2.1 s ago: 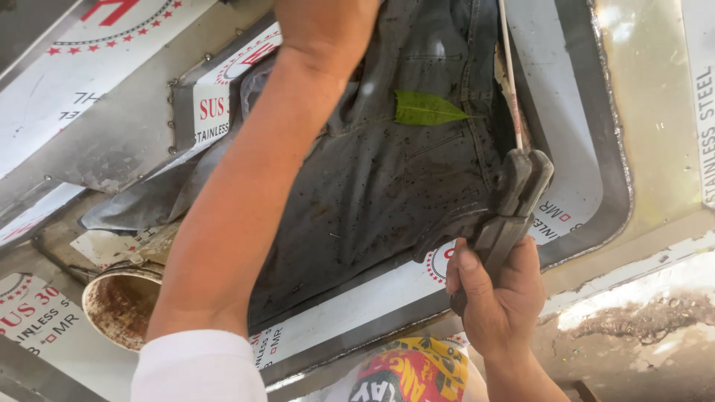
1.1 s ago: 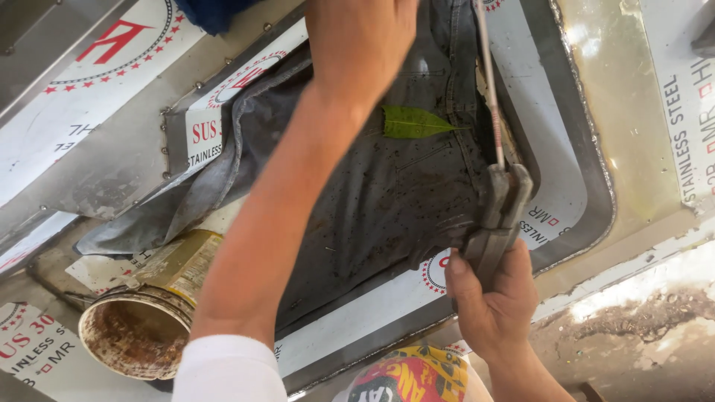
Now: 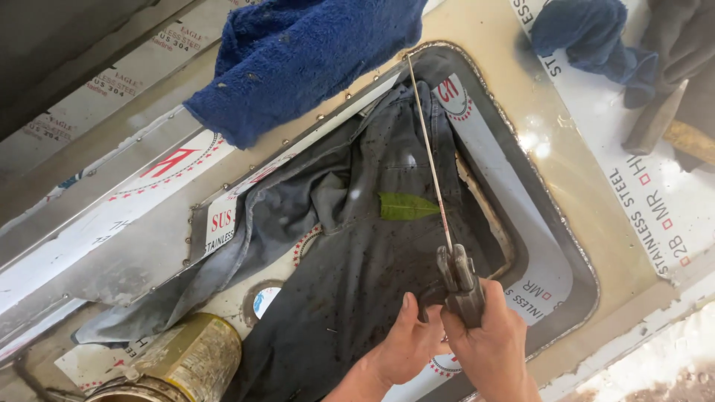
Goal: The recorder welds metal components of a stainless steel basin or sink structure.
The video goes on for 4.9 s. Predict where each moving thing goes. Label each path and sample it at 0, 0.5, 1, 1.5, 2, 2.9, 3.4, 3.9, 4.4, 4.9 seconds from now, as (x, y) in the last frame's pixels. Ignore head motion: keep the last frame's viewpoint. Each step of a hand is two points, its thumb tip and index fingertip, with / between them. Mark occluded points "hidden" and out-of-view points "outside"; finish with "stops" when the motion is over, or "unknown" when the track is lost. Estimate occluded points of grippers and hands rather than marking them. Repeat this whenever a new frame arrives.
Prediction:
black electrode holder with welding rod: (461, 287) (467, 286) (466, 286) (469, 282) (548, 275) (487, 330) (482, 333) (485, 327) (513, 313) (488, 289)
left hand: (406, 293)/(470, 299) (418, 298)/(444, 281) (417, 297)/(444, 281) (418, 297)/(444, 279) (419, 300)/(445, 279) (450, 354)/(455, 324) (449, 361)/(452, 328) (452, 357)/(457, 325) (460, 336)/(468, 305) (437, 309)/(454, 292)
right hand: (448, 305)/(468, 285) (455, 306)/(471, 286) (454, 306)/(469, 287) (454, 304)/(469, 291) (504, 297)/(508, 287) (575, 148)/(594, 135) unknown

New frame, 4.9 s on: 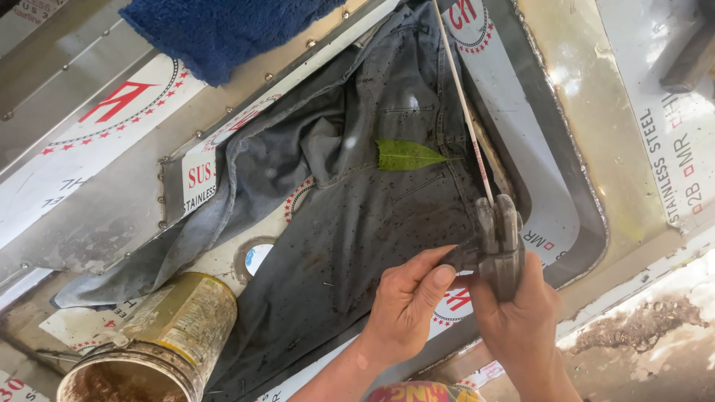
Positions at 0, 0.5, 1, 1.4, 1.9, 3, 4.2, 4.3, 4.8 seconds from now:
black electrode holder with welding rod: (498, 248) (495, 248) (537, 248) (500, 243) (496, 241) (502, 244) stops
right hand: (480, 272)/(498, 255) (478, 272)/(495, 256) (508, 275)/(520, 255) (485, 267)/(503, 256) (483, 272)/(501, 256) (486, 269)/(503, 261) (483, 267)/(499, 255) stops

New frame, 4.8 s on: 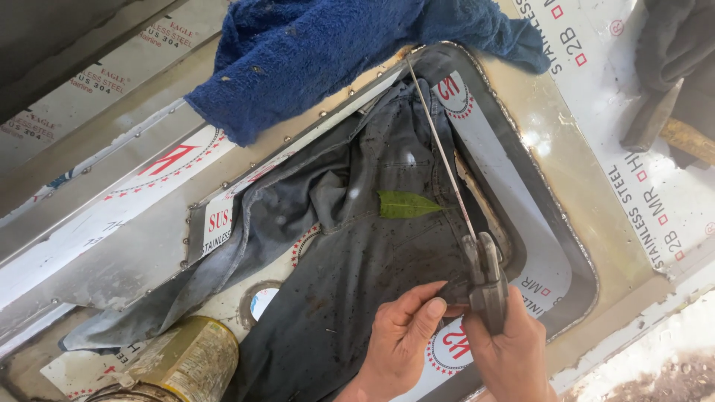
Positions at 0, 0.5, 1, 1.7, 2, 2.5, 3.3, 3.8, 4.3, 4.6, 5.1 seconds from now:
black electrode holder with welding rod: (487, 283) (488, 281) (498, 275) (504, 269) (509, 272) (503, 268) (488, 281) (486, 285) stops
left hand: (438, 305)/(454, 290) (441, 305)/(452, 288) (447, 304)/(452, 288) (458, 308)/(464, 283) (458, 309)/(464, 287) (454, 307)/(459, 289) (438, 303)/(451, 287) stops
right hand: (473, 310)/(484, 297) (472, 306)/(482, 294) (476, 304)/(487, 293) (475, 295)/(488, 284) (477, 299)/(490, 282) (479, 304)/(491, 281) (468, 304)/(491, 302) (467, 308)/(480, 287) (462, 307)/(483, 300) (460, 307)/(483, 274) (461, 308)/(483, 294)

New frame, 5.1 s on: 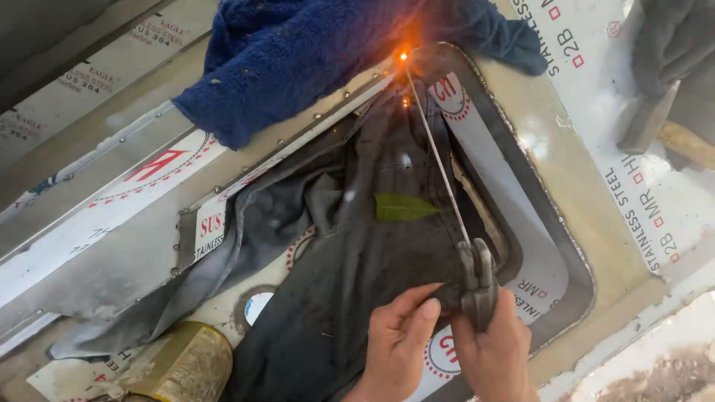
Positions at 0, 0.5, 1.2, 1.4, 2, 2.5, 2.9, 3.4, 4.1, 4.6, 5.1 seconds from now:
right hand: (457, 308)/(479, 294) (459, 307)/(479, 286) (456, 306)/(470, 283) (456, 307)/(474, 292) (456, 305)/(467, 282) (460, 304)/(478, 293) (459, 304)/(477, 292) (458, 305)/(476, 285) (459, 302)/(475, 290) (459, 304)/(477, 293) (455, 303)/(472, 288)

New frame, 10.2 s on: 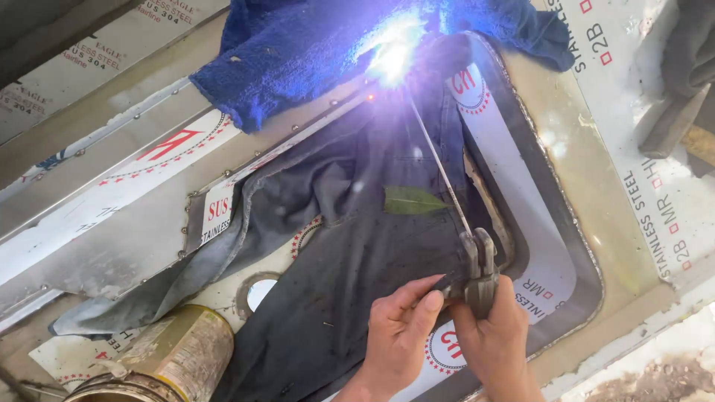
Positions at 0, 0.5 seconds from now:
black electrode holder with welding rod: (479, 275) (475, 292)
left hand: (435, 296)/(449, 280) (419, 308)/(429, 270)
right hand: (457, 296)/(474, 283) (443, 312)/(464, 307)

